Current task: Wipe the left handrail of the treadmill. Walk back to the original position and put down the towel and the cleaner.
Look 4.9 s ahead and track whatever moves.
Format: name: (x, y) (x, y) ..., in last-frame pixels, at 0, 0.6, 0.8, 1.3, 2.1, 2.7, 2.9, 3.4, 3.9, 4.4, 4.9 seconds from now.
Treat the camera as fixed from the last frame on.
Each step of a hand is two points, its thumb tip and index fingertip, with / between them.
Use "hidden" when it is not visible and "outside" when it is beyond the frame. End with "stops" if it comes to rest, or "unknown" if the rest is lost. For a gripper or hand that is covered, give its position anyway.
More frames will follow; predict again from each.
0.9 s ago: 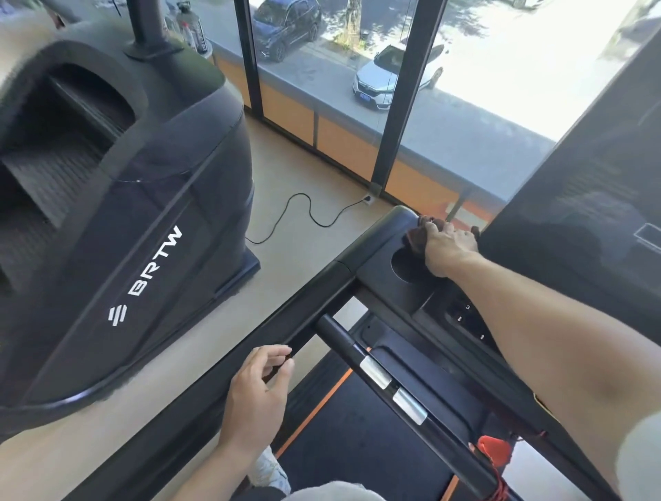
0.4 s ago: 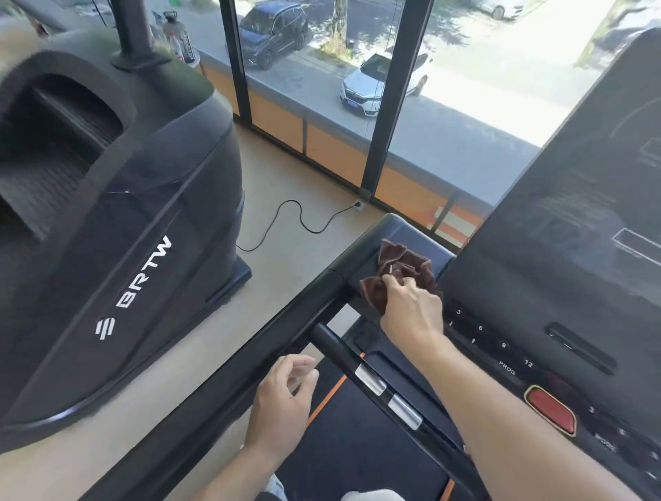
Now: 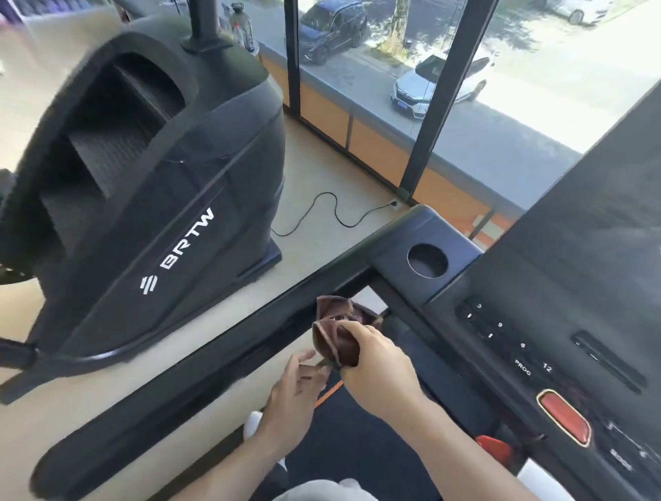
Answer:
dark brown towel: (339, 329) outside outside outside hidden hidden hidden hidden hidden hidden hidden
left hand: (323, 368)/(322, 356) outside/(152, 498) outside outside unknown
right hand: (350, 368)/(333, 325) (155, 485)/(167, 485) outside outside unknown

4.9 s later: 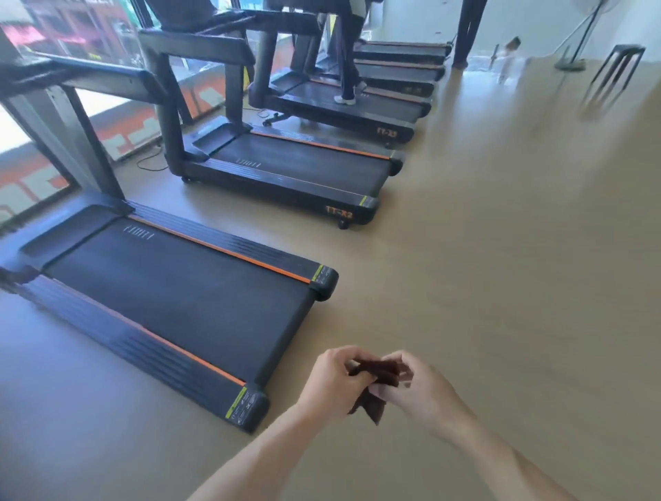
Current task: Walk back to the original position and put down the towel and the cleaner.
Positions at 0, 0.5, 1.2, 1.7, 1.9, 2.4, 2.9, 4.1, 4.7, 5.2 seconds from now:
dark brown towel: (372, 384) (416, 216) (408, 122) (427, 90) (430, 77) (412, 60) (394, 53) (310, 60) (273, 62) (252, 69)
left hand: (367, 376)/(379, 372) (395, 205)/(392, 214) (404, 116)/(403, 120) (421, 87)/(424, 88) (423, 87)/(422, 81) (414, 72)/(413, 71) (396, 63)/(394, 61) (311, 55)/(305, 59) (275, 62)/(271, 67) (252, 67)/(247, 71)
right hand: (376, 392)/(378, 377) (419, 194)/(420, 196) (405, 115)/(411, 118) (430, 85)/(429, 85) (430, 74)/(427, 72) (413, 48)/(409, 44) (394, 43)/(391, 43) (305, 60)/(303, 62) (270, 60)/(269, 61) (251, 67)/(250, 69)

